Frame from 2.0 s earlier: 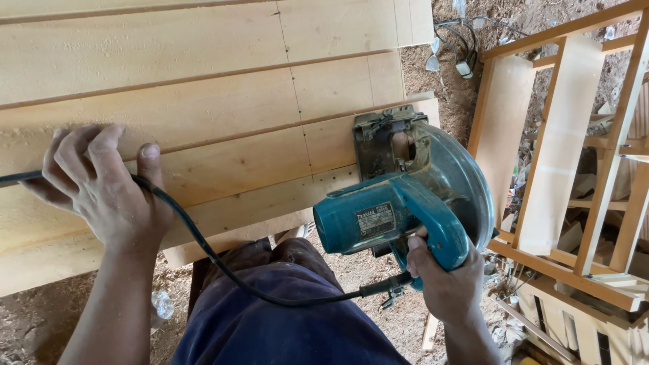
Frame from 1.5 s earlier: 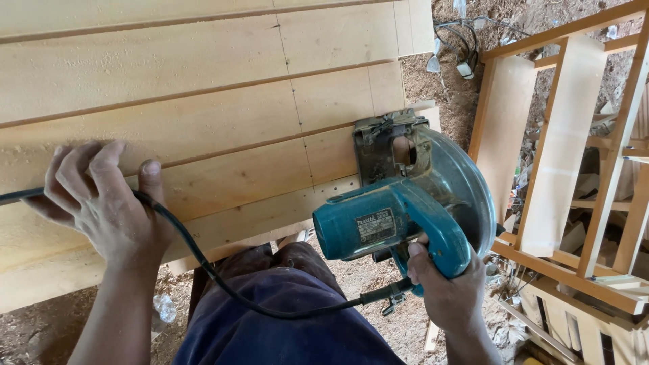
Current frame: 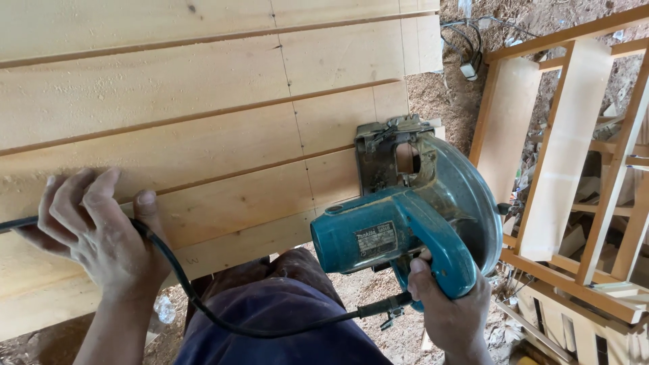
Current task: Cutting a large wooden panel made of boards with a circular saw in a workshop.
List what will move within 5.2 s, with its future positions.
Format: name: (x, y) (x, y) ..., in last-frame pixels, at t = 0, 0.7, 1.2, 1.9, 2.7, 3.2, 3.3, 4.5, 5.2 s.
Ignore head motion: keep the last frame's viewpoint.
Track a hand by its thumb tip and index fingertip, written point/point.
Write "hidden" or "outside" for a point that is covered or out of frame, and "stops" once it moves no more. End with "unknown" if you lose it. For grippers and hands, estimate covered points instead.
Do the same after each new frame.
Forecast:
teal circular saw: (410, 211) (409, 203) (408, 192) (407, 175) (409, 177) (406, 170) (405, 167) (403, 139) (401, 128)
left hand: (143, 187)/(113, 174) (143, 186)/(115, 175) (144, 185)/(113, 173) (139, 180)/(108, 166) (135, 169)/(102, 150) (133, 174)/(101, 155) (131, 174)/(100, 155) (132, 170)/(102, 152) (134, 167)/(102, 152)
right hand: (417, 263)/(420, 257) (418, 256)/(422, 249) (418, 247)/(422, 238) (417, 229)/(421, 224) (419, 233)/(425, 223) (418, 226)/(421, 218) (417, 223)/(421, 216) (414, 195)/(416, 187) (412, 182)/(415, 176)

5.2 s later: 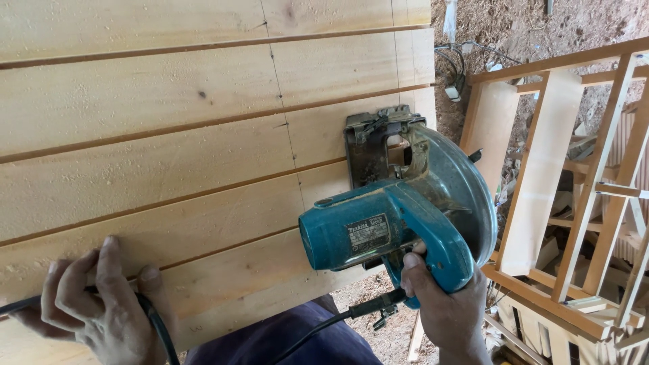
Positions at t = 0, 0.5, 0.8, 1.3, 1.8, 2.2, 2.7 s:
teal circular saw: (401, 205) (400, 200) (399, 199) (401, 200) (400, 196) (399, 190) (398, 184)
left hand: (148, 263)/(114, 245) (149, 265)/(111, 246) (148, 266)/(108, 250) (145, 266)/(107, 249) (143, 273)/(104, 254) (142, 274)/(103, 251) (125, 268)/(81, 248)
right hand: (412, 259)/(414, 252) (411, 257)/(415, 248) (411, 254)/(415, 247) (412, 258)/(419, 249) (412, 255)/(418, 244) (411, 248)/(416, 238) (409, 238)/(414, 231)

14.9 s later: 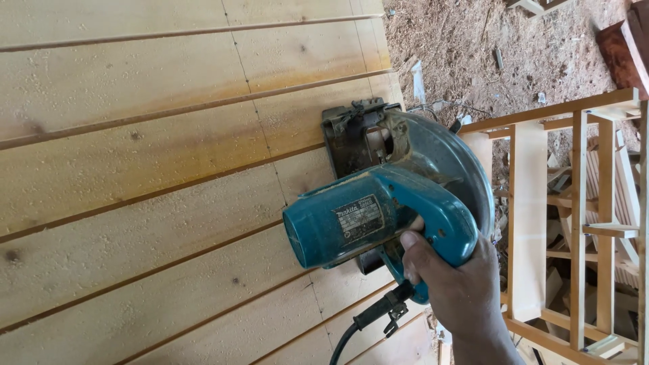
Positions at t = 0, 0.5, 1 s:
right hand: (409, 239)/(412, 232) (397, 228)/(403, 215) (408, 220)/(413, 214)

